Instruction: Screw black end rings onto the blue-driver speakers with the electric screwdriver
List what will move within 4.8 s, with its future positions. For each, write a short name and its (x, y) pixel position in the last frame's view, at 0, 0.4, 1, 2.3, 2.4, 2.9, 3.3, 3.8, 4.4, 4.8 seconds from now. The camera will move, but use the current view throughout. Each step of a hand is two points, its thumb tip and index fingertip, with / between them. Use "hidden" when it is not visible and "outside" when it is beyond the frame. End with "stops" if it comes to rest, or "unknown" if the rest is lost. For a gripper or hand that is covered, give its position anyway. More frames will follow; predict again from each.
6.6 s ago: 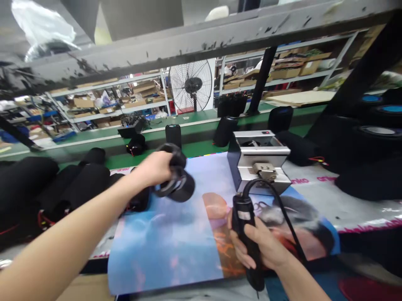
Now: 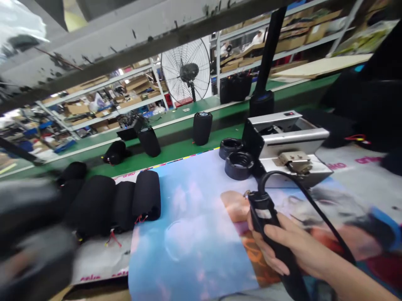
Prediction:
black electric screwdriver: (274, 238) (278, 235) (278, 237) hidden hidden (245, 161) (221, 167) (225, 165) (249, 198) (254, 195)
bunch of black end rings: hidden (208, 169) (213, 167) (212, 161) stops
black speaker with blue driver: (149, 140) (149, 140) (149, 140) (141, 146) (138, 133) (194, 202) (199, 201) (202, 202) (206, 216) (207, 203)
black end ring: hidden hidden hidden (216, 172) (216, 172) (216, 172) (216, 172) (214, 172) (214, 182) (214, 189)
right hand: (262, 225)/(254, 232) (276, 242)/(256, 242) (283, 256)/(258, 250) unknown

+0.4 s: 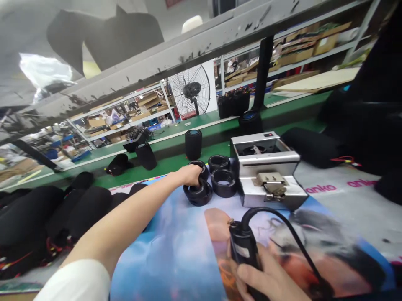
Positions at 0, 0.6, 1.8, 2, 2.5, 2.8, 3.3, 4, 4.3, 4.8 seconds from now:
black electric screwdriver: (245, 258) (245, 259) hidden hidden (221, 180) (203, 184) (206, 183) (209, 217) (204, 214) (194, 209)
black speaker with blue driver: (146, 156) (146, 156) (139, 160) (137, 148) (177, 216) (181, 216) (183, 217) (184, 231) (187, 219) (188, 226)
black end ring: hidden hidden (202, 188) (202, 188) (202, 188) (201, 188) (199, 188) (188, 199) (183, 206) (182, 223)
left hand: (202, 184)/(200, 178) (206, 182)/(203, 179) (138, 145)/(134, 146) (141, 142)/(131, 140) (187, 227)/(161, 194) (185, 232)/(166, 193) (180, 234)/(164, 189) (168, 264)/(159, 200) (195, 243)/(168, 201) (189, 256)/(176, 205)
right hand: (234, 263)/(229, 263) (238, 278)/(230, 273) unknown

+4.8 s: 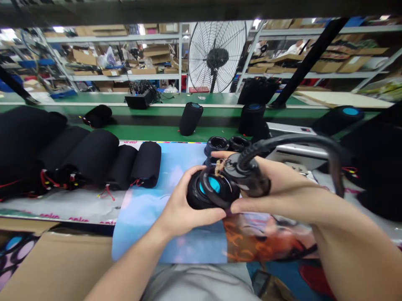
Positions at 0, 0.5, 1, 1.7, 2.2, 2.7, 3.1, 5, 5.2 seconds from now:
black electric screwdriver: (246, 176) (231, 171) (245, 174) (240, 174) (250, 187) outside outside outside outside
black speaker with blue driver: (206, 191) (207, 187) (210, 188) (211, 191) (213, 193) (260, 186) (288, 185) (283, 189) (286, 188)
black end ring: (215, 186) (208, 185) (210, 184) (212, 188) (212, 192) (254, 185) (278, 185) stops
left hand: (229, 215)/(208, 169) (229, 219)/(205, 163) (231, 218)/(198, 154) (236, 231)/(205, 167) (240, 222)/(207, 169) (277, 208)/(255, 164) (323, 214)/(280, 163) (311, 216)/(279, 166) (315, 217)/(282, 166)
right hand: (228, 204)/(215, 161) (217, 210)/(218, 178) (220, 200)/(217, 168) (226, 202)/(224, 178) (231, 205)/(233, 180) outside outside/(380, 121) unknown

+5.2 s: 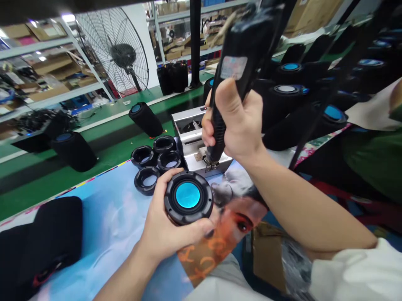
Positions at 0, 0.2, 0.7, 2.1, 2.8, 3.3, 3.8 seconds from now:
black electric screwdriver: (234, 79) (238, 73) (209, 64) (247, 70) hidden hidden hidden

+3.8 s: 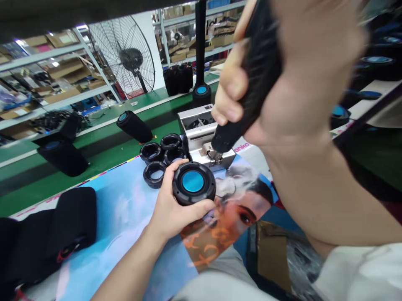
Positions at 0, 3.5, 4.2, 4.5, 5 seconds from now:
black electric screwdriver: (258, 67) hidden (156, 167) (140, 203) (141, 190)
black speaker with blue driver: (63, 157) (62, 199) (106, 228) (105, 230) (104, 233)
black end ring: hidden (141, 179) (145, 177) (115, 213) (126, 215)
left hand: (219, 202)/(187, 163) (84, 207)/(18, 155) (143, 236)/(111, 197) (146, 234)/(121, 191) (145, 248)/(126, 189)

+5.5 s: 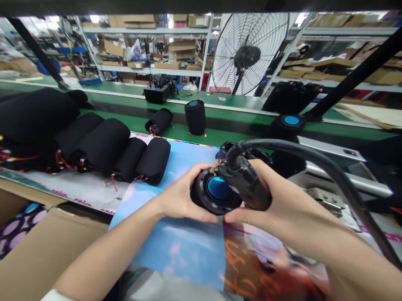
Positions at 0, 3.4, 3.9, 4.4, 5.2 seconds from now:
black speaker with blue driver: (215, 191) (306, 218) (306, 217) (309, 220) (309, 218)
black end ring: (219, 189) (308, 216) (308, 214) (312, 218) (313, 215)
left hand: (218, 231)/(221, 169) (342, 265)/(304, 192) (336, 261)/(304, 192) (360, 278)/(302, 200) (348, 270)/(303, 184)

